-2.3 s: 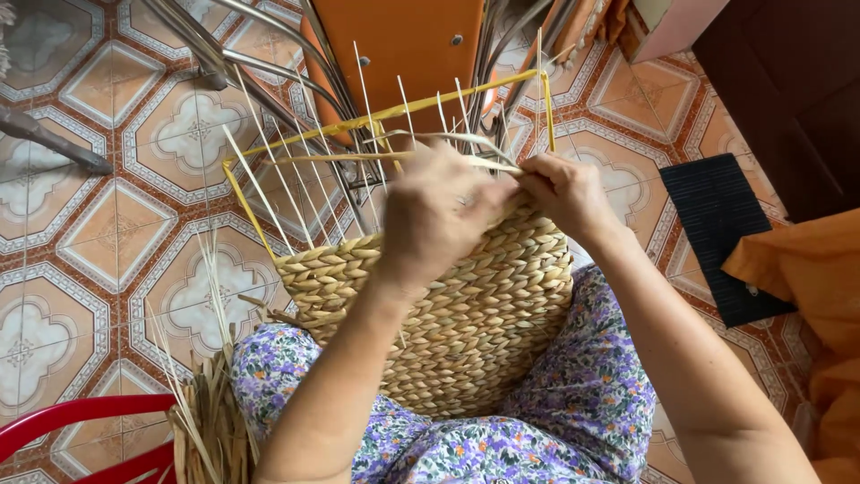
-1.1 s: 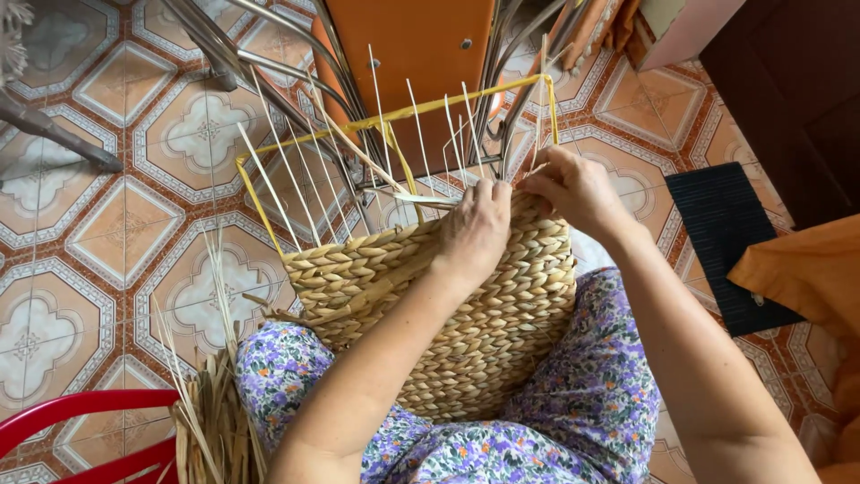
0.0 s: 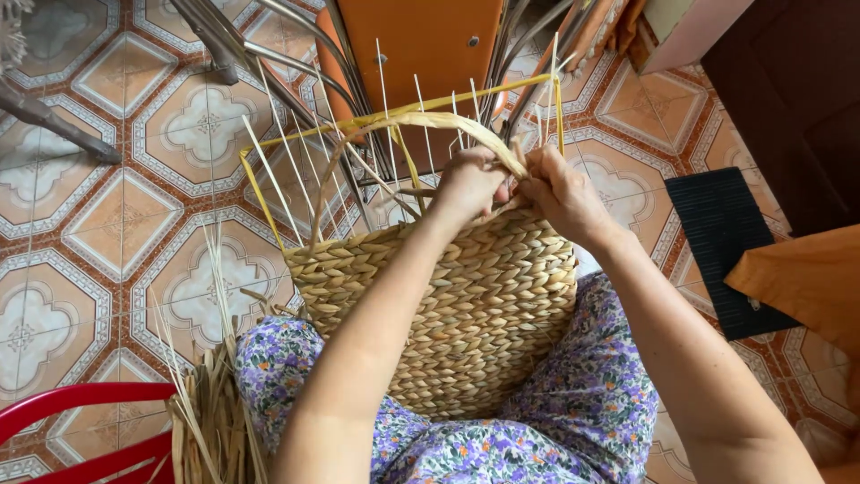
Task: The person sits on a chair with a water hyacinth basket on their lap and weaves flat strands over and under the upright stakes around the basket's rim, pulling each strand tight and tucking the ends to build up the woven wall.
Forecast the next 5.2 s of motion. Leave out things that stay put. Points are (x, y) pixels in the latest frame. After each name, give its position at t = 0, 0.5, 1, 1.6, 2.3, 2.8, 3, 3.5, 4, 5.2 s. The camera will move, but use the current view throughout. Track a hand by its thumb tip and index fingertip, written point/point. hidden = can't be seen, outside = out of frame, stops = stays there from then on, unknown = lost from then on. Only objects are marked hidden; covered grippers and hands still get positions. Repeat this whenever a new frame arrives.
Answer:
flat water hyacinth strand: (437, 120) (394, 204) (493, 232) (488, 208) (444, 115) (386, 155) (467, 225) (392, 246) (363, 216) (464, 231)
left hand: (510, 168)/(515, 174) (508, 165)/(514, 118) (487, 206)/(465, 201) (470, 228)/(480, 203) (488, 191)/(497, 191) (507, 216)/(513, 202) (452, 193)/(444, 180) (463, 201)/(463, 188) (481, 213)/(476, 195) (445, 218)/(422, 205)
right hand: (524, 181)/(531, 172) (519, 182)/(511, 183) (514, 181)/(520, 176) (536, 174)/(528, 168) (510, 185)/(511, 176) (506, 184)/(496, 184) (499, 198)/(497, 183) (500, 184)/(505, 173) (481, 198)/(483, 190) (482, 195)/(480, 179)

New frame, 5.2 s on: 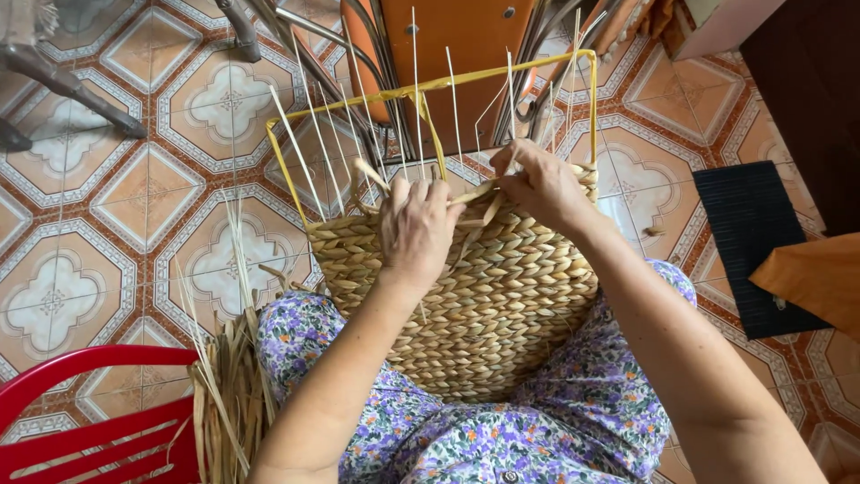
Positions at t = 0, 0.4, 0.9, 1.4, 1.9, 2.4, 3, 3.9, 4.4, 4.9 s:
flat water hyacinth strand: (481, 222) (469, 235) (385, 238) (416, 130) (469, 274) (463, 254) (458, 207) (404, 160) (419, 147) (432, 243)
left hand: (462, 208)/(440, 195) (372, 241)/(351, 239) (463, 220)/(483, 184) (483, 202)/(466, 199) (502, 214)/(505, 207) (448, 203)/(445, 199) (441, 209)/(441, 209) (442, 193)/(436, 192) (462, 183)/(458, 181) (404, 189)/(408, 137)
right hand: (501, 186)/(500, 170) (498, 180)/(506, 172) (532, 157)/(526, 159) (486, 182)/(487, 171) (500, 170)/(502, 176) (490, 178)/(495, 174) (487, 199)/(473, 177) (470, 201)/(470, 189) (481, 182)/(488, 179) (469, 182)/(468, 178)

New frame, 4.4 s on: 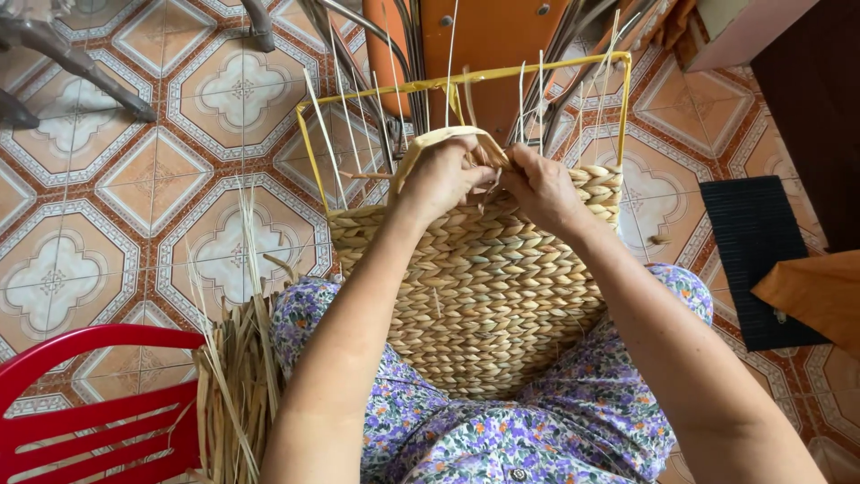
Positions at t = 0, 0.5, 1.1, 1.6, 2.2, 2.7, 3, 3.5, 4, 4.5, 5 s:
flat water hyacinth strand: (443, 134) (454, 229) (460, 206) (397, 242) (392, 241) (398, 290) (393, 233) (450, 273) (476, 258) (458, 260) (460, 276)
left hand: (484, 172)/(479, 170) (440, 168)/(446, 117) (450, 201)/(440, 195) (459, 193)/(465, 184) (459, 193)/(461, 186) (445, 191)/(443, 191) (408, 158)/(424, 177) (469, 186)/(467, 182) (463, 159)/(465, 141) (427, 202)/(426, 197) (342, 248)/(340, 237)
right hand: (504, 172)/(511, 170) (491, 172)/(489, 168) (491, 173)/(496, 167) (496, 163)/(493, 158) (495, 168)/(498, 159) (486, 171)/(480, 158) (473, 183)/(476, 178) (482, 168)/(489, 162) (481, 165)/(476, 165) (553, 177)/(541, 166) (476, 204)/(465, 180)

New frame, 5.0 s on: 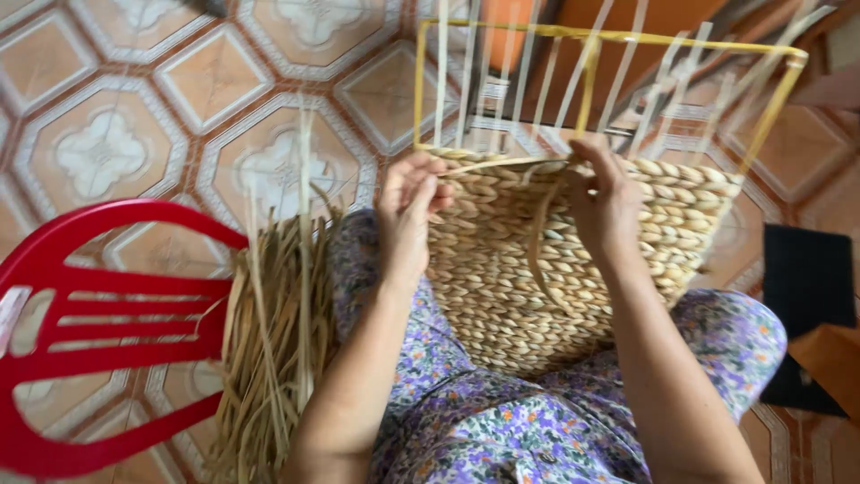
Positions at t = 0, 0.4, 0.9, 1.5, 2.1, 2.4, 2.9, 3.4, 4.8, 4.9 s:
woven water hyacinth basket with yellow frame: (554, 231) (555, 227) (557, 224) (546, 225) (548, 224) (550, 223) (552, 230) (574, 234) (564, 235) (558, 236)
flat water hyacinth strand: (535, 239) (520, 244) (518, 243) (511, 249) (515, 253) (516, 250) (517, 246) hidden (685, 232) (685, 232)
flat water hyacinth strand: hidden hidden hidden hidden hidden (280, 246) (266, 196) (534, 113) (664, 174) (648, 186)
bunch of thin pale sticks: (305, 269) (293, 248) (273, 247) (241, 280) (275, 211) stops
left hand: (430, 176)/(430, 165) (286, 233)/(283, 231) (281, 264)/(272, 266) (232, 370)/(222, 362) (321, 262)/(304, 258) (291, 252)/(289, 256) (266, 217)/(273, 205) (513, 151)/(535, 142) (568, 176)/(568, 169) (550, 158)/(550, 166)
right hand: (577, 171)/(577, 142) (581, 171)/(575, 152) (577, 171)/(570, 160) (572, 168)/(563, 168) (577, 165)/(568, 165) (575, 167)/(568, 164) (585, 168)/(577, 160) (507, 191)/(502, 178) (624, 189)/(599, 187) (614, 203)/(595, 211)

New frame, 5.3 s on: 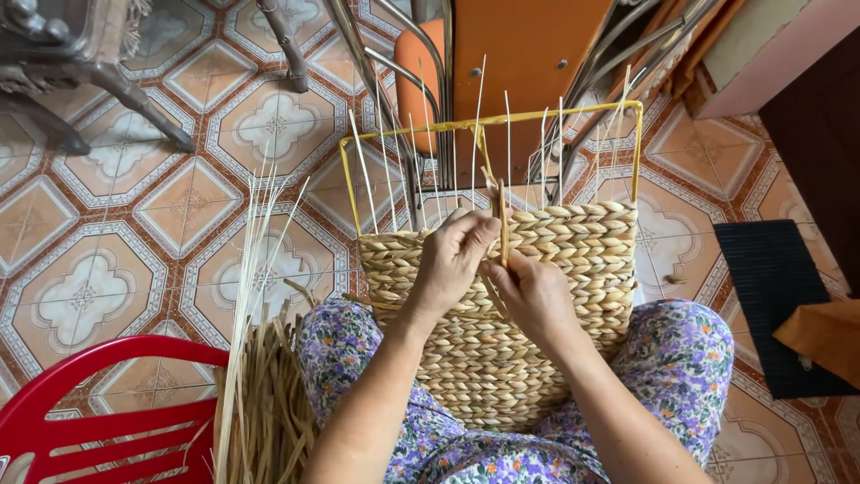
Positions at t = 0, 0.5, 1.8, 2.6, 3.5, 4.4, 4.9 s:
flat water hyacinth strand: (497, 309) (497, 309) (497, 309) (497, 309) (490, 298) (514, 283) (479, 233)
flat water hyacinth strand: (503, 229) (511, 230) (493, 284) (494, 229) (488, 214) (404, 244) (393, 246)
left hand: (497, 226)/(504, 223) (521, 255)/(521, 246) (502, 222)/(502, 224) (499, 239)/(500, 235) (483, 217)/(479, 209) (484, 211)/(489, 214) (462, 238)/(467, 215)
right hand: (488, 265)/(496, 274) (524, 224)/(529, 205) (536, 228)/(541, 188) (512, 229)/(510, 220) (504, 214)/(506, 195) (512, 207)/(507, 190) (510, 210)/(506, 200)

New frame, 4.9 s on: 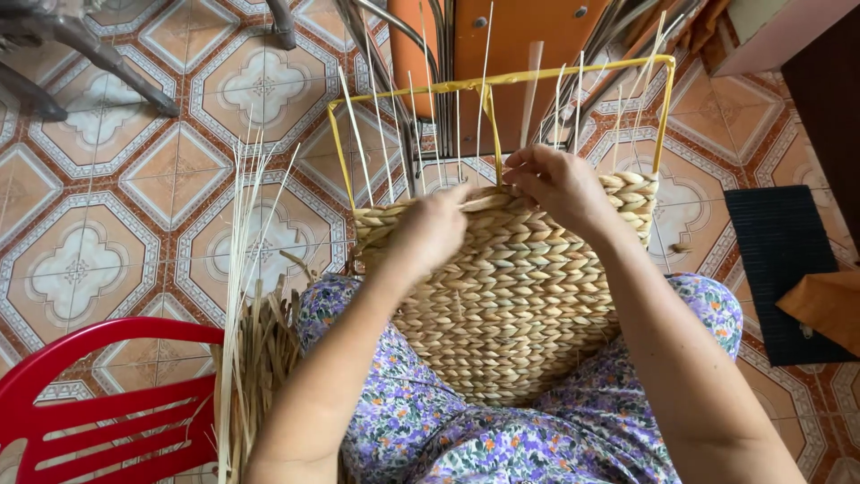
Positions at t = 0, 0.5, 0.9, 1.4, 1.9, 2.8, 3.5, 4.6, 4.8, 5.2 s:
flat water hyacinth strand: (481, 202) (405, 153) (573, 120) (463, 207) (454, 196) (418, 161) (447, 215) (429, 209) (391, 216) (374, 133)
flat water hyacinth strand: (390, 218) (383, 189) (377, 164) (369, 132) (369, 133) (357, 123) (362, 144) (411, 218) (379, 225) (415, 222)
left hand: (462, 208)/(467, 184) (450, 186)/(460, 183) (489, 206)/(492, 204) (461, 195)/(442, 180) (437, 180)/(442, 179) (443, 143)/(448, 140) (437, 194)/(426, 177) (425, 230)/(413, 225) (353, 239)/(354, 237) (383, 198)/(372, 201)
right hand: (513, 179)/(509, 167) (490, 180)/(492, 173) (494, 175)/(496, 170) (484, 181)/(497, 176) (466, 201)/(461, 185) (473, 176)/(480, 179) (469, 189)/(469, 176) (457, 211)/(457, 183) (453, 211)/(445, 190) (451, 182)/(457, 179)

